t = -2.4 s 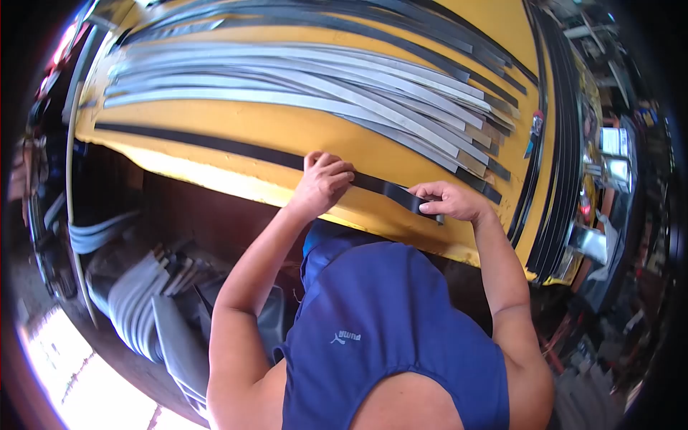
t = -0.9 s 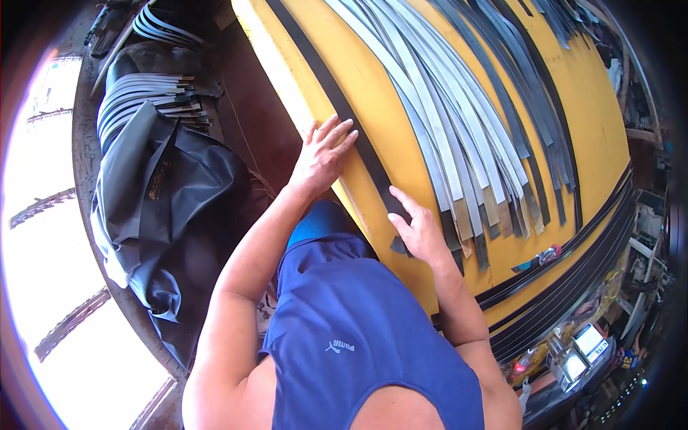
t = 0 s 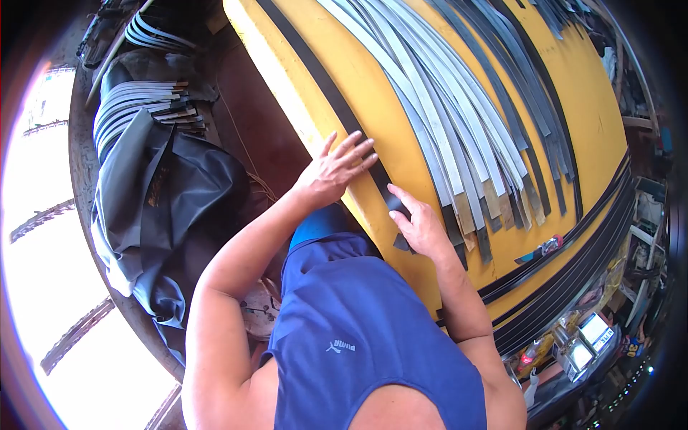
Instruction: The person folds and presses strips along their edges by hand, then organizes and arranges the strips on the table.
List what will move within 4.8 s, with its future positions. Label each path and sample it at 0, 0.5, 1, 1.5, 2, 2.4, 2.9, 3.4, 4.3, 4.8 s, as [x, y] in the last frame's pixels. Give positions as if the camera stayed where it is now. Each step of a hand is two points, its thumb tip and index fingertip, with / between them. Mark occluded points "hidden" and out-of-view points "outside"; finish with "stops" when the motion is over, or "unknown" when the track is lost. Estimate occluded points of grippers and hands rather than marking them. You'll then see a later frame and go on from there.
long black folded strip: [329, 86] [324, 79] [332, 79] [333, 80] [339, 92] [339, 94] [347, 103] [355, 107] [357, 122] [355, 124]
left hand: [343, 173]/[375, 155] [356, 181]/[370, 159] [354, 189]/[377, 175] [356, 200]/[386, 188] [358, 199]/[386, 189] [382, 203]/[391, 196] [392, 210]/[397, 208] [394, 212]/[399, 210] [401, 229]/[407, 228] [407, 245]/[412, 244]
right hand: [395, 214]/[392, 186] [396, 214]/[394, 187] [399, 215]/[400, 196] [397, 216]/[401, 194] [413, 243]/[415, 221] [413, 242]/[414, 222] [415, 243]/[421, 231] [416, 241]/[423, 234] [424, 252]/[427, 249] [423, 253]/[425, 247]

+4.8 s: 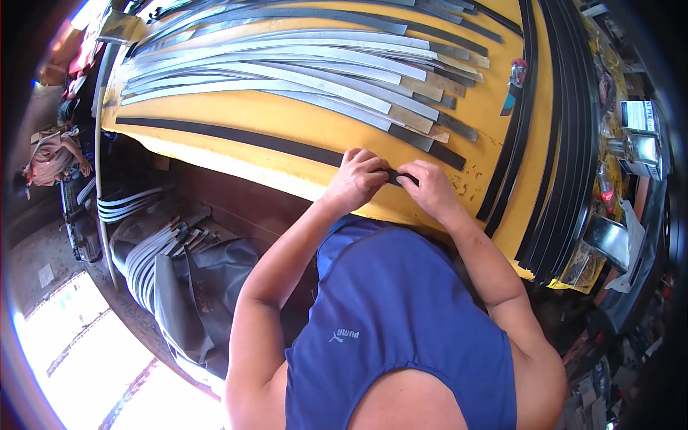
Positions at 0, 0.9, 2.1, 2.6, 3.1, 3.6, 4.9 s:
long black folded strip: [260, 141] [276, 140] [261, 136] [242, 134] [211, 130] [186, 125] [198, 127]
left hand: [383, 184]/[385, 180] [386, 181]/[388, 177] [338, 169]/[314, 134] [334, 172]/[315, 133] [204, 126]/[183, 109] [143, 109]/[130, 109] [244, 143]/[236, 114]
right hand: [402, 179]/[402, 173] [412, 181]/[415, 169] [408, 198]/[411, 178] [366, 204]/[370, 160] [356, 191]/[375, 148] [357, 182]/[368, 138] [251, 173]/[254, 131]

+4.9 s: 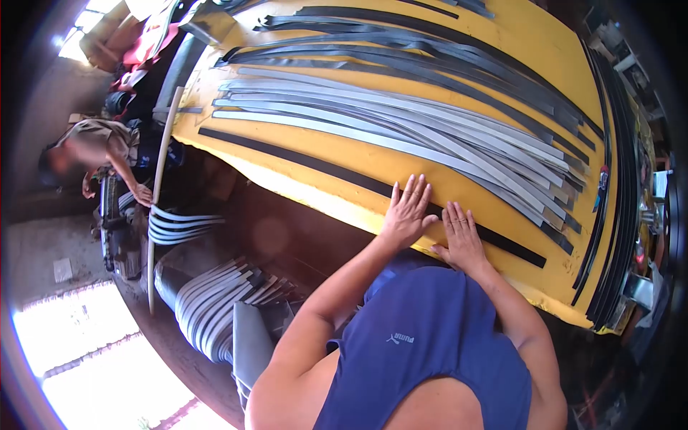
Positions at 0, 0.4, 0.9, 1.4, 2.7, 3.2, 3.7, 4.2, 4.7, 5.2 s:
long black folded strip: [371, 184] [419, 204] [393, 193] [349, 178] [350, 177] [400, 199] [453, 228] [487, 246] [564, 241] [637, 234]
left hand: [437, 218]/[427, 185] [397, 193]/[372, 165] [449, 230]/[436, 194] [309, 143]/[289, 123] [262, 120]/[244, 120] [394, 206]/[381, 172] [475, 253]/[489, 239] [453, 234]/[464, 225] [617, 241]/[621, 245] unknown
right hand: [433, 248]/[446, 209] [526, 282]/[550, 260] [481, 256]/[503, 231] [503, 231]/[528, 235] [432, 223]/[460, 203] [527, 258]/[550, 248] [505, 268]/[510, 252] [560, 319]/[572, 310] [542, 381]/[551, 381] [620, 309]/[625, 308]

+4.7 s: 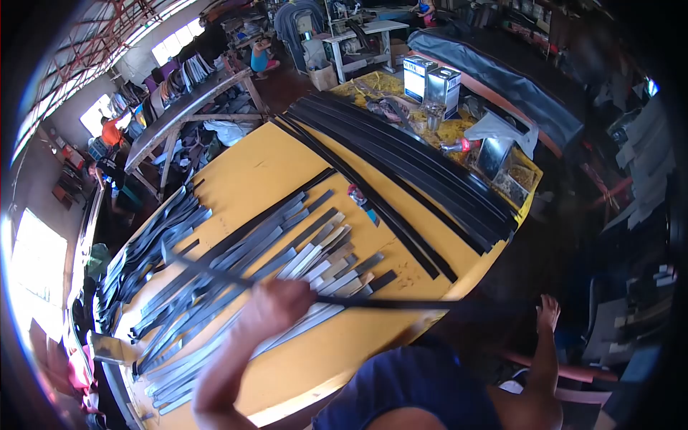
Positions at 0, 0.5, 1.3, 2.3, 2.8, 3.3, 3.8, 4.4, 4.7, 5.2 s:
long black folded strip: [349, 302] [422, 164] hidden hidden hidden hidden hidden hidden hidden hidden
long light gray strip: hidden hidden hidden [225, 338] [205, 346] [221, 348] [242, 336] [259, 385] [256, 395] [274, 396]
left hand: [305, 299]/[309, 295] [542, 316]/[565, 268] outside [227, 395]/[228, 397] [227, 394]/[229, 395] [178, 386]/[178, 377] [164, 375]/[167, 380] [170, 416]/[171, 418] [168, 422]/outside [233, 404]/[216, 397]
right hand: [538, 309]/[543, 296] [493, 200]/[497, 190] [378, 283]/[376, 269] [236, 326]/[232, 322] [229, 338]/[221, 329] [275, 327]/[258, 318] [348, 278]/[340, 267] [393, 302]/[388, 287] [383, 303]/[380, 279] [275, 300]/[268, 285]

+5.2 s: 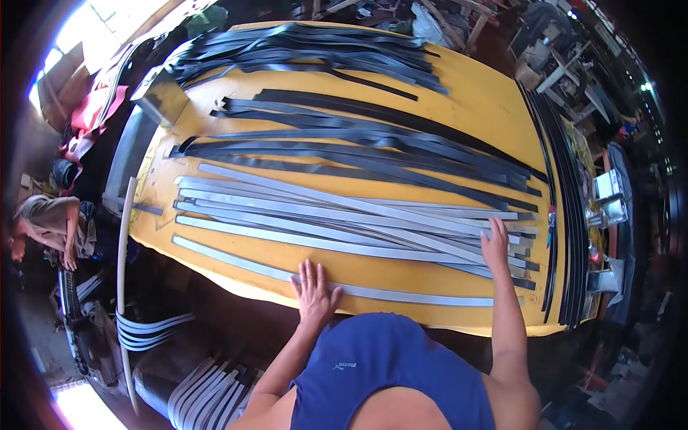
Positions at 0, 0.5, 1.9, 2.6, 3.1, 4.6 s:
long light gray strip: [339, 288] [308, 264] stops
long dark leather strip: hidden [392, 133] [339, 122] [338, 159] [347, 249] [320, 242]
left hand: [340, 289]/[318, 265] [339, 288]/[316, 266] [401, 172]/[393, 149] [206, 133]/[210, 128] [188, 221]/[201, 213] [225, 294]/[207, 285]
right hand: [483, 233]/[491, 218] [467, 165]/[470, 151] [431, 48]/[432, 46] [531, 207]/[530, 200] [521, 277]/[524, 270] outside

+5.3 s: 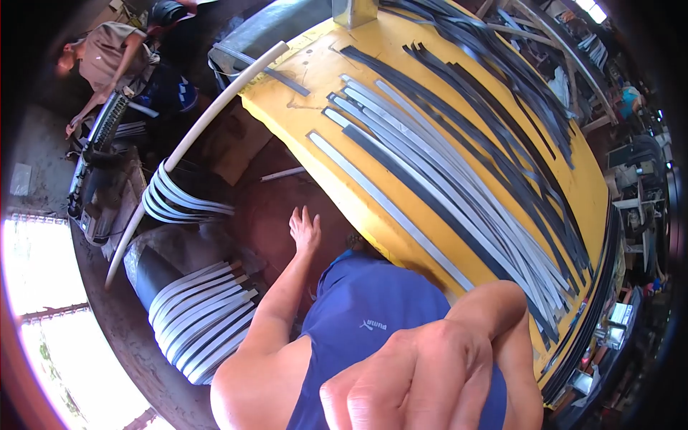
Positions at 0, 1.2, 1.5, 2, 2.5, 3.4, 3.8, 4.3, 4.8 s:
long light gray strip: [403, 219] [403, 219] [403, 219] [403, 219] [403, 219] [392, 230] [398, 232] stops
long dark leather strip: [443, 210] [443, 210] [443, 210] [443, 210] [436, 202] [381, 204] [384, 206] stops
left hand: [318, 218]/[304, 207] [327, 275]/[313, 274] [300, 207]/[290, 206] [319, 148]/[309, 135] [317, 147]/[309, 133] [304, 131]/[292, 133] stops
right hand: outside [465, 317]/[465, 319] [460, 315]/[457, 318] [458, 262]/[452, 260] [365, 153]/[364, 138] [334, 142]/[330, 134] stops

